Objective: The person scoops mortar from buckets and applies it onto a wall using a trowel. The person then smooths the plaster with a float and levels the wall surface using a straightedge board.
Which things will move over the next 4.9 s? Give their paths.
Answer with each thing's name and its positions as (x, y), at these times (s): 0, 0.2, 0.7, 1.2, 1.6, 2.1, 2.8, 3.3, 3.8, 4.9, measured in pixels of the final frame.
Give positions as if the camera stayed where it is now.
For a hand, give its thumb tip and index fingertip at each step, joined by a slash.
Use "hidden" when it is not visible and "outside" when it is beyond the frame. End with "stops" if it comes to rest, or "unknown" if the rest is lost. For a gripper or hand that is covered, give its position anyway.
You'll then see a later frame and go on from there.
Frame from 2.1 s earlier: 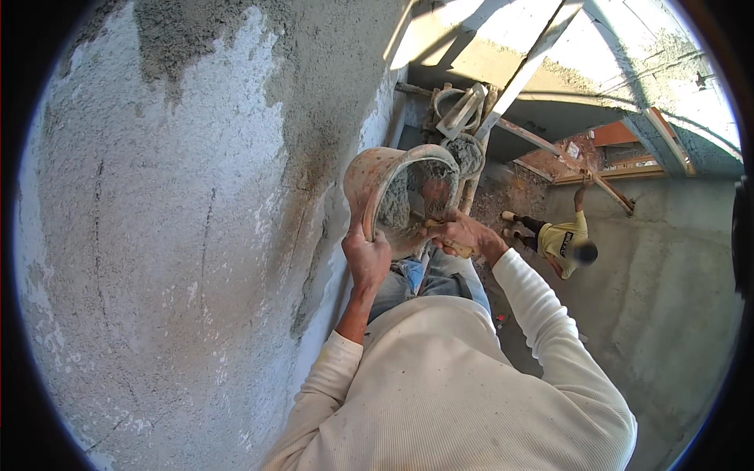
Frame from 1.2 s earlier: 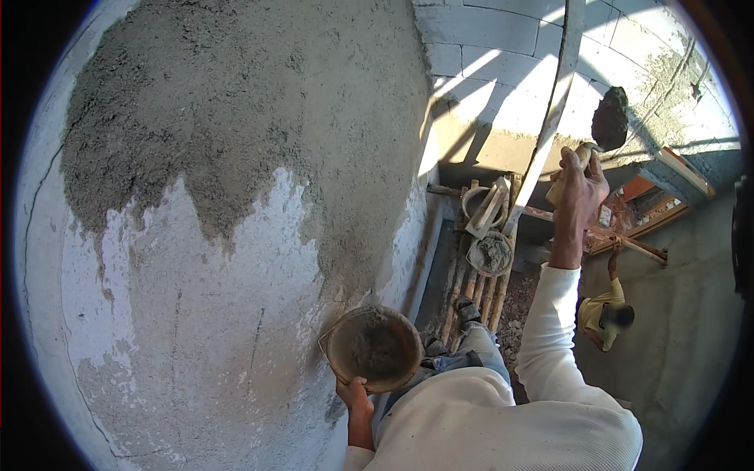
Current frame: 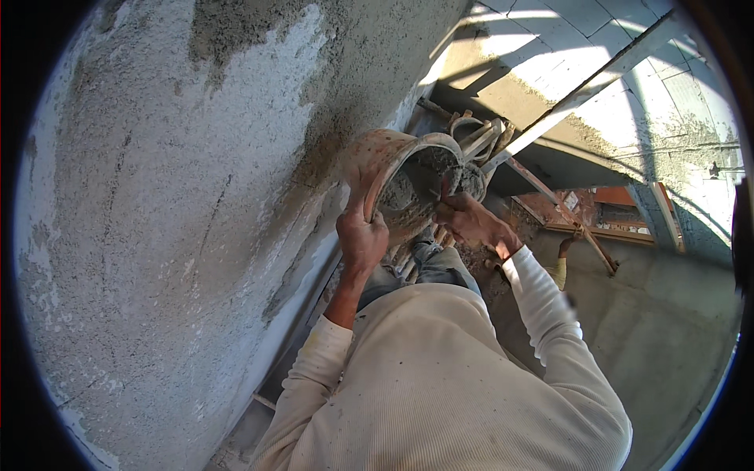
mortar bucket with wire handle: (403, 185) (402, 175) (370, 197) (333, 251) (362, 232) (400, 194) (381, 192) (317, 241) (370, 203) (407, 166)
wooden-handled trowel: (441, 200) (424, 220) (427, 177) (594, 167) (386, 236) (423, 210) (424, 202) (653, 127) (403, 201) (436, 206)
left hand: (377, 209)/(371, 181) (365, 209)/(356, 183) (353, 228)/(336, 201) (316, 281)/(301, 256) (334, 256)/(324, 228) (366, 217)/(362, 190) (362, 223)/(347, 192) (302, 276)/(287, 251) (342, 230)/(334, 200) (378, 200)/(363, 170)
right hand: (438, 213)/(438, 217) (426, 227)/(417, 230) (441, 193)/(423, 184) (553, 121)/(558, 121) (403, 257)/(402, 247) (428, 227)/(430, 224) (436, 217)/(415, 209) (625, 103)/(622, 107) (411, 223)/(411, 215) (440, 222)/(428, 220)

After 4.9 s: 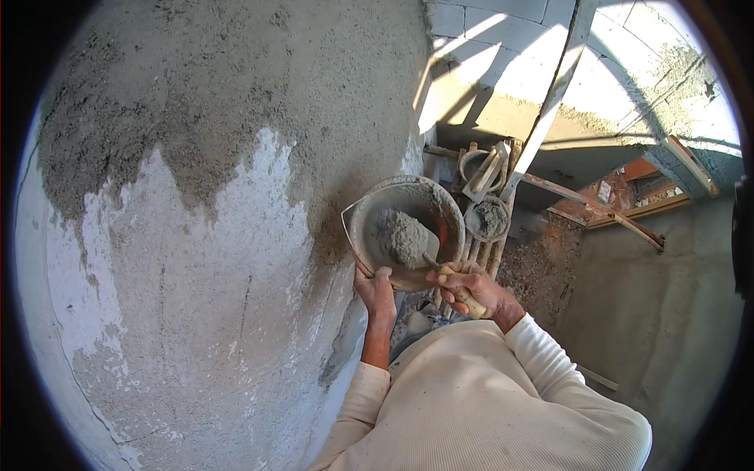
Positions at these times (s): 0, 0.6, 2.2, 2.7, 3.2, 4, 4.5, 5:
mortar bucket with wire handle: (406, 232) (373, 268) (440, 213) (403, 232) (363, 295) (402, 288) (398, 288) (402, 250)
wooden-handled trowel: (435, 265) (559, 57) (455, 244) (419, 268) (617, 68) (432, 270) (429, 281) (432, 269)
left hand: (388, 270)/(369, 246) (365, 302)/(347, 285) (402, 240)/(395, 216) (386, 267)/(369, 244) (351, 326)/(337, 308) (400, 304)/(379, 287) (380, 301)/(370, 280) (374, 273)/(363, 245)
right hand: (441, 278)/(431, 279) (553, 67)/(542, 59) (458, 247)/(449, 249) (427, 272)/(414, 274) (578, 69)/(578, 63) (445, 287)/(443, 281) (443, 291)/(438, 290) (443, 281)/(439, 272)

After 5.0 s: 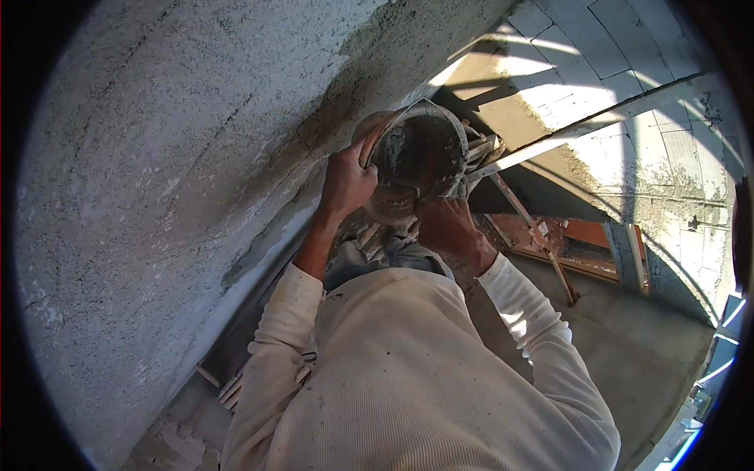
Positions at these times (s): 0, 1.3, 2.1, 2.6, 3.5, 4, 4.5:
mortar bucket with wire handle: (412, 159) (418, 149) (413, 153) (347, 164) (407, 187) (443, 166) (470, 165)
wooden-handled trowel: (424, 194) (425, 164) (425, 184) (626, 109) (388, 209) (461, 182) (469, 202)
left hand: (371, 168)/(372, 134) (378, 159)/(381, 128) (374, 172)/(369, 143) (318, 192)/(311, 169) (361, 192)/(364, 163) (399, 166)/(409, 130) (419, 168)/(447, 133)
right hand: (430, 211)/(429, 200) (431, 191)/(434, 185) (432, 197)/(414, 190) (614, 127)/(609, 101) (398, 237)/(403, 226) (443, 216)/(447, 212) (462, 211)/(453, 212)

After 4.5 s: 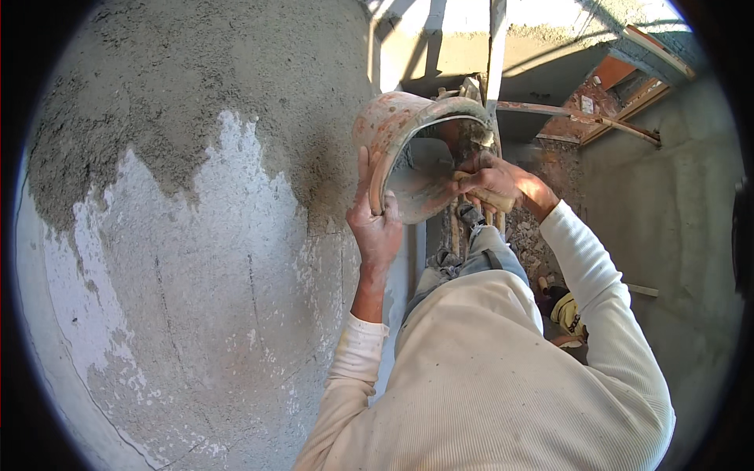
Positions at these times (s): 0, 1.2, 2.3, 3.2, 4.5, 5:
mortar bucket with wire handle: (422, 155) (372, 152) (367, 237) (385, 113) (381, 170) (385, 201)
wooden-handled trowel: (462, 174) (415, 159) hidden (416, 120) (429, 65) outside
left hand: (391, 195)/(380, 155) (367, 192)/(346, 178) (369, 267)/(349, 261) (369, 150)/(352, 140) (376, 208)/(358, 196) (386, 237)/(366, 230)
right hand: (461, 188)/(459, 193) (429, 176)/(419, 178) outside (432, 126)/(425, 123) (446, 69)/(428, 73) outside

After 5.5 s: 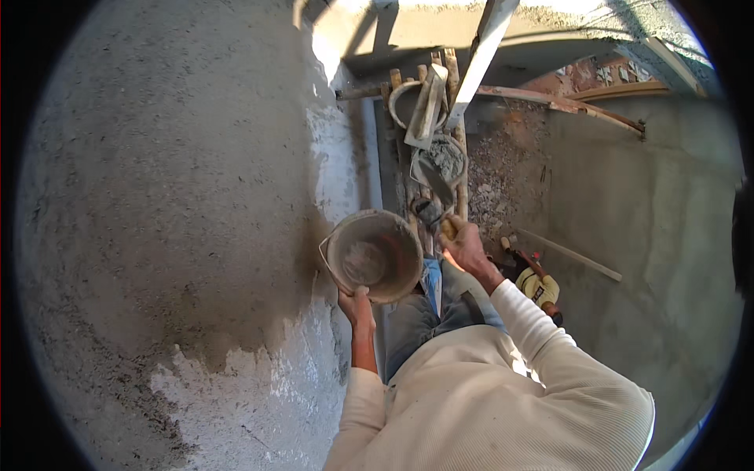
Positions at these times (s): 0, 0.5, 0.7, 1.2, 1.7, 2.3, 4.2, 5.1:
mortar bucket with wire handle: (373, 256) (470, 234) (489, 220) (499, 201) (502, 192) (503, 190) (520, 163) hidden
wooden-handled trowel: (443, 206) (521, 248) (527, 238) (533, 229) (534, 225) (535, 225) (495, 238) (455, 177)
rectangular plastering float: (426, 106) (426, 106) (426, 106) (426, 106) (434, 122) (410, 99) (405, 103) hidden
left hand: (366, 289)/(351, 272) (442, 250)/(429, 239) (429, 257)/(421, 251) (392, 217)/(389, 222) (426, 119)/(417, 111) (390, 94)/(388, 82) (436, 176)/(430, 173) (405, 282)/(399, 279)
right hand: (440, 237)/(444, 225) (504, 254)/(507, 253) (510, 241)/(513, 239) (521, 225)/(522, 225) (523, 225)/(521, 225) (524, 225)/(522, 224) (486, 247)/(488, 247) (450, 172)/(455, 181)

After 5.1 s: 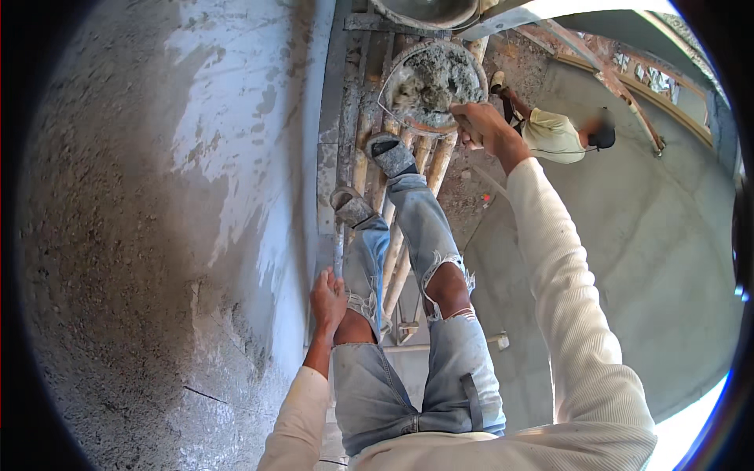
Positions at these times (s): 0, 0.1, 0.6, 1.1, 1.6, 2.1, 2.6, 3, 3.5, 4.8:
wooden-handled trowel: (459, 115) (468, 114) (474, 107) (456, 111) (449, 93) (443, 95) (449, 96) (447, 90) (468, 66) (454, 120)
left hand: (340, 271)/(331, 261) (344, 296)/(331, 286) (344, 295)/(329, 288) (342, 293)/(326, 286) (348, 288)/(333, 282) (348, 290)/(334, 284) (349, 287)/(335, 282) (349, 285)/(336, 280) (346, 284)/(333, 280) (386, 78)/(384, 83)
right hand: (453, 105)/(455, 122) (474, 127)/(473, 132) (475, 114)/(479, 129) (451, 106)/(449, 115) (452, 92)/(451, 101) (456, 98)/(457, 105) (461, 103)/(463, 106) (449, 111)/(456, 108) (473, 93)/(478, 96) (453, 117)/(446, 128)

